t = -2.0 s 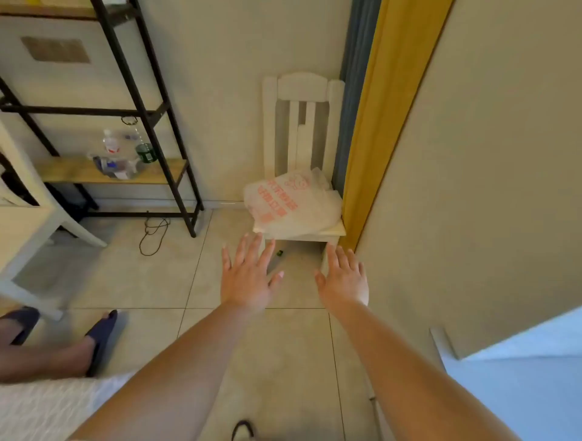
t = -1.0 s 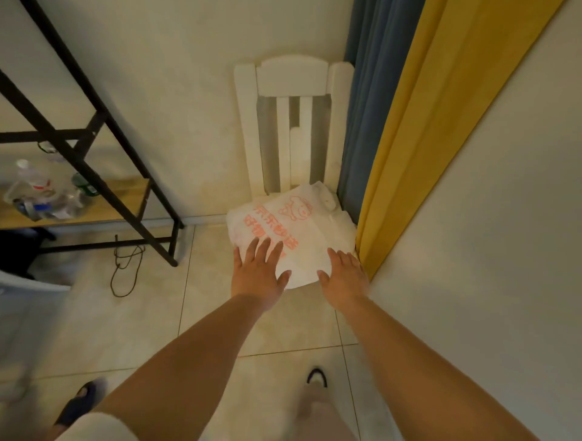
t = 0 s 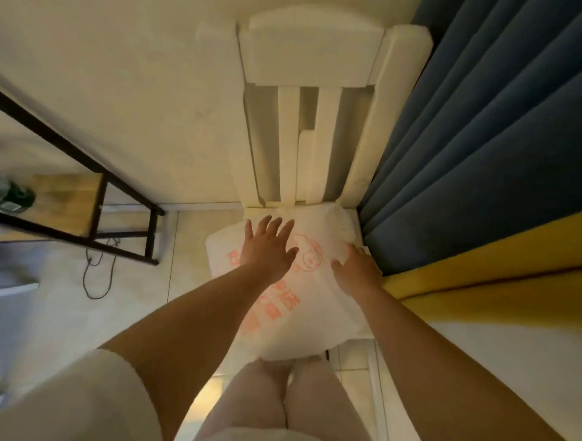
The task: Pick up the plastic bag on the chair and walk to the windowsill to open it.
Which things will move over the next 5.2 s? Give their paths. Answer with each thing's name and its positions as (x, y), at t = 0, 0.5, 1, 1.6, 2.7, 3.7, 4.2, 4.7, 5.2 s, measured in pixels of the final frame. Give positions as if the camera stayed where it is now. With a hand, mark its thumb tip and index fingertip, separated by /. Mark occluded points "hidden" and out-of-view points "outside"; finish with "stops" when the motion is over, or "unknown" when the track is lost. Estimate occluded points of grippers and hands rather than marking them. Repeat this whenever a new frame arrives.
white plastic bag with red print: (291, 286) (291, 286) (299, 274) (307, 271) outside outside outside outside outside
left hand: (297, 242)/(291, 213) (293, 238)/(290, 215) (326, 252)/(316, 245) (283, 234)/(290, 224) (318, 415)/(333, 401) unknown
right hand: (334, 256)/(344, 242) (327, 233)/(335, 226) (303, 238)/(306, 243) (322, 223)/(311, 216) outside unknown

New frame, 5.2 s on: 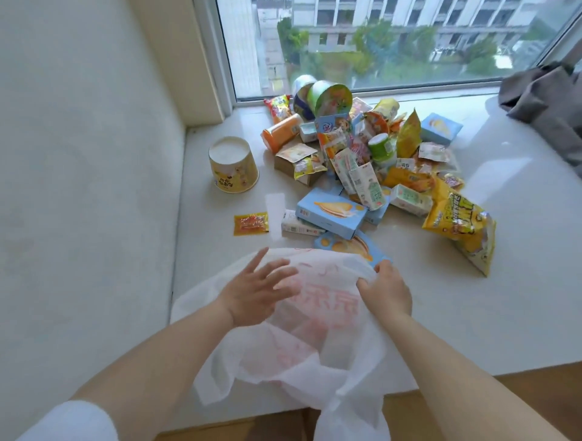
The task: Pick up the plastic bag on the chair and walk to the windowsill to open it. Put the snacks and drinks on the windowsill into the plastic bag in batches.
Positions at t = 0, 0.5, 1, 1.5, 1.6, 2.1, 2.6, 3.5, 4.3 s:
white plastic bag with red print: (300, 332) (295, 352) (297, 342) (305, 326) stops
light blue biscuit box: (331, 212) (331, 212) (331, 212) (331, 212) (331, 212) (339, 211) (342, 175) (309, 312) (278, 307)
light blue biscuit box: (353, 249) (353, 249) (353, 249) (353, 249) (353, 249) (345, 256) (358, 243) (356, 265) (349, 272)
left hand: (261, 302)/(285, 288) (284, 295)/(297, 293) (286, 290)/(304, 279) (322, 227)/(318, 208) (328, 228)/(337, 199) (330, 235)/(353, 199) (340, 211)/(339, 158) (308, 346)/(327, 286) (284, 341)/(297, 285)
right hand: (364, 279)/(375, 273) (338, 327)/(333, 300) (327, 319)/(322, 301) (359, 242)/(370, 234) (351, 251)/(374, 236) (347, 260)/(372, 250) (365, 236)/(372, 228) (372, 271)/(379, 254) (374, 307)/(368, 282)

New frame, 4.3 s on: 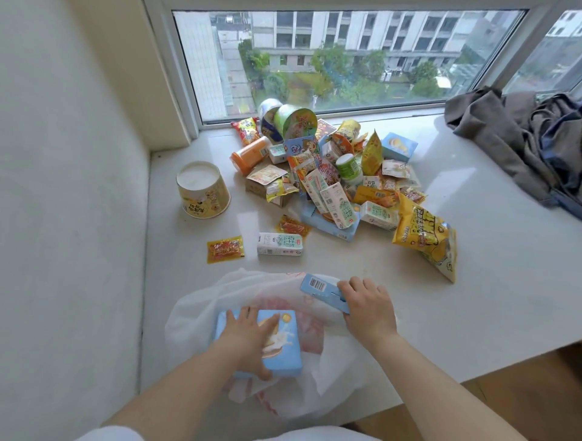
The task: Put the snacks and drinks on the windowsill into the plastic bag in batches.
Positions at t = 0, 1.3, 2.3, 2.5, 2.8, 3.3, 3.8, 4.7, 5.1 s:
white plastic bag with red print: (273, 346) (279, 332) (265, 347) (265, 347) (282, 348) (292, 349) (302, 358) (285, 349) (285, 349)
light blue biscuit box: (261, 341) (298, 310) stops
light blue biscuit box: (329, 294) (320, 284) (289, 332) (293, 337) (292, 347) (307, 361) (308, 366) (313, 360) (313, 360)
left hand: (269, 373)/(277, 311) (271, 349)/(259, 331) (270, 331)/(275, 325) (288, 318)/(290, 293) (283, 341)/(282, 304) (310, 340)/(303, 305) (308, 339)/(293, 299) (237, 250)/(235, 236) (241, 247)/(229, 245)
right hand: (356, 327)/(348, 303) (335, 307)/(336, 287) (298, 330)/(302, 314) (313, 342)/(323, 300) (383, 343)/(376, 316) (350, 316)/(346, 322) (416, 321)/(412, 312) (285, 249)/(290, 221) (281, 252)/(281, 232)

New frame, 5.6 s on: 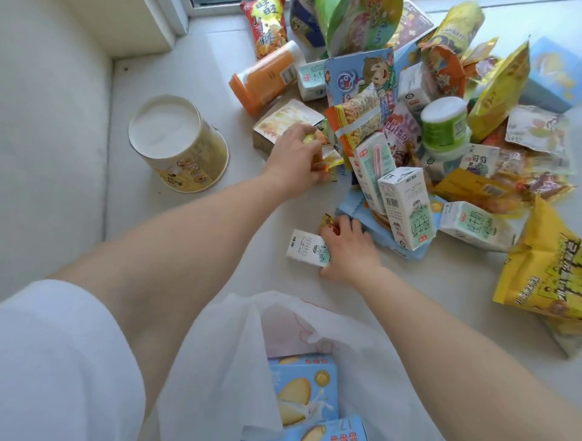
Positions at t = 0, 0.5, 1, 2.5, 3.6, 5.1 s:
white plastic bag with red print: (286, 373) (286, 373) (286, 373) (286, 373) (308, 369) (315, 368)
white and green milk carton: (311, 249) (309, 250) (339, 254) (368, 375) (232, 391) (242, 390)
yellow-green and white snack packets: (307, 138) (300, 139) (282, 176) (292, 382) (287, 395) (287, 395)
white and green milk carton: (407, 207) (407, 207) (407, 207) (407, 207) (407, 207) (404, 196)
orange-ended clear snack pack: (356, 118) (356, 118) (356, 118) (356, 118) (356, 118) (359, 104)
left hand: (325, 173)/(314, 154) (314, 173)/(315, 142) (282, 191)/(270, 167) (280, 424)/(302, 378) outside/(142, 402) (382, 170)/(379, 104)
right hand: (318, 266)/(324, 233) (318, 266)/(322, 232) (336, 283)/(353, 252) outside/(374, 414) outside/(208, 387) (387, 209)/(411, 174)

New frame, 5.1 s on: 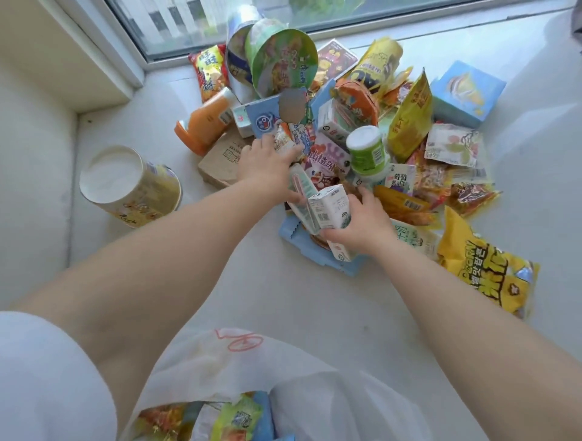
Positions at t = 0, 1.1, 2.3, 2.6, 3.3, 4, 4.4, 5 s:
white and green milk carton: (304, 195) (330, 228) (327, 202) (317, 219) (201, 432) outside outside outside
white and green milk carton: (334, 216) (396, 222) (397, 213) (405, 209) (349, 374) outside (312, 408) (292, 393)
orange-yellow snack pouch: (406, 206) (379, 216) (380, 203) (377, 205) (300, 350) outside (286, 423) (269, 403)
pink snack packet: (326, 162) (324, 196) (302, 189) (293, 225) (260, 345) (252, 391) (271, 350) (271, 350)
orange-ended clear snack pack: (286, 138) (248, 223) (284, 206) (274, 223) (162, 375) outside hidden hidden
left hand: (309, 196)/(301, 137) (323, 250)/(310, 218) (333, 219)/(304, 210) (325, 234)/(300, 228) (229, 416)/(196, 397) outside outside/(227, 382) (219, 392)/(202, 333)
right hand: (319, 230)/(344, 195) (394, 243)/(407, 214) (390, 230)/(410, 200) (390, 225)/(417, 198) (317, 377)/(344, 349) outside/(296, 435) (282, 440)/(309, 358) (280, 438)/(290, 366)

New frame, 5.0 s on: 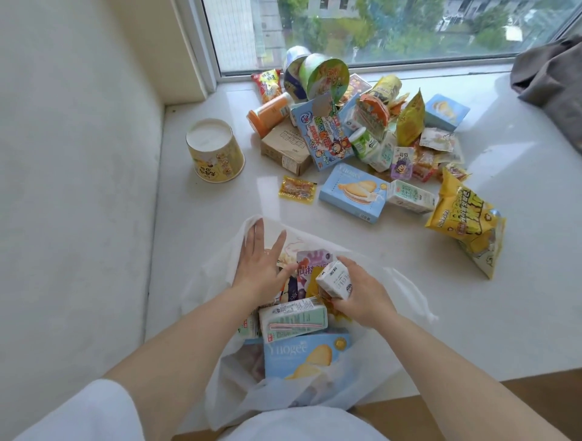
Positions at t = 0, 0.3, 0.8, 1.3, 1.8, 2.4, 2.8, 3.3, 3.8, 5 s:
white plastic bag with red print: (300, 327) (300, 327) (300, 327) (300, 327) (300, 327) (300, 327) (300, 327) (300, 327) (302, 318) (316, 318)
white and green milk carton: (336, 281) (323, 287) (362, 296) stops
white and green milk carton: (411, 196) (411, 196) (411, 196) (411, 196) (418, 200) (414, 211) (353, 241) (314, 293) hidden (313, 306)
yellow popcorn snack bags: (468, 218) (468, 218) (468, 218) (451, 215) (437, 226) (434, 232) (406, 232) (365, 237) (303, 264) (239, 329)
left hand: (296, 258)/(282, 224) (287, 273)/(282, 237) (341, 248)/(349, 221) (415, 225)/(409, 201) (405, 206)/(412, 186) (418, 222)/(397, 216) (362, 252)/(336, 236) (322, 296)/(305, 266) (197, 351)/(208, 324) (147, 295)/(161, 292)
right hand: (332, 298)/(338, 255) (311, 298)/(336, 263) (378, 247)/(376, 240) (463, 237)/(480, 198) (466, 236)/(475, 198) (477, 247)/(479, 228) (444, 249)/(452, 235) (390, 264)/(403, 245) (340, 299)/(336, 272) (237, 345)/(249, 306)

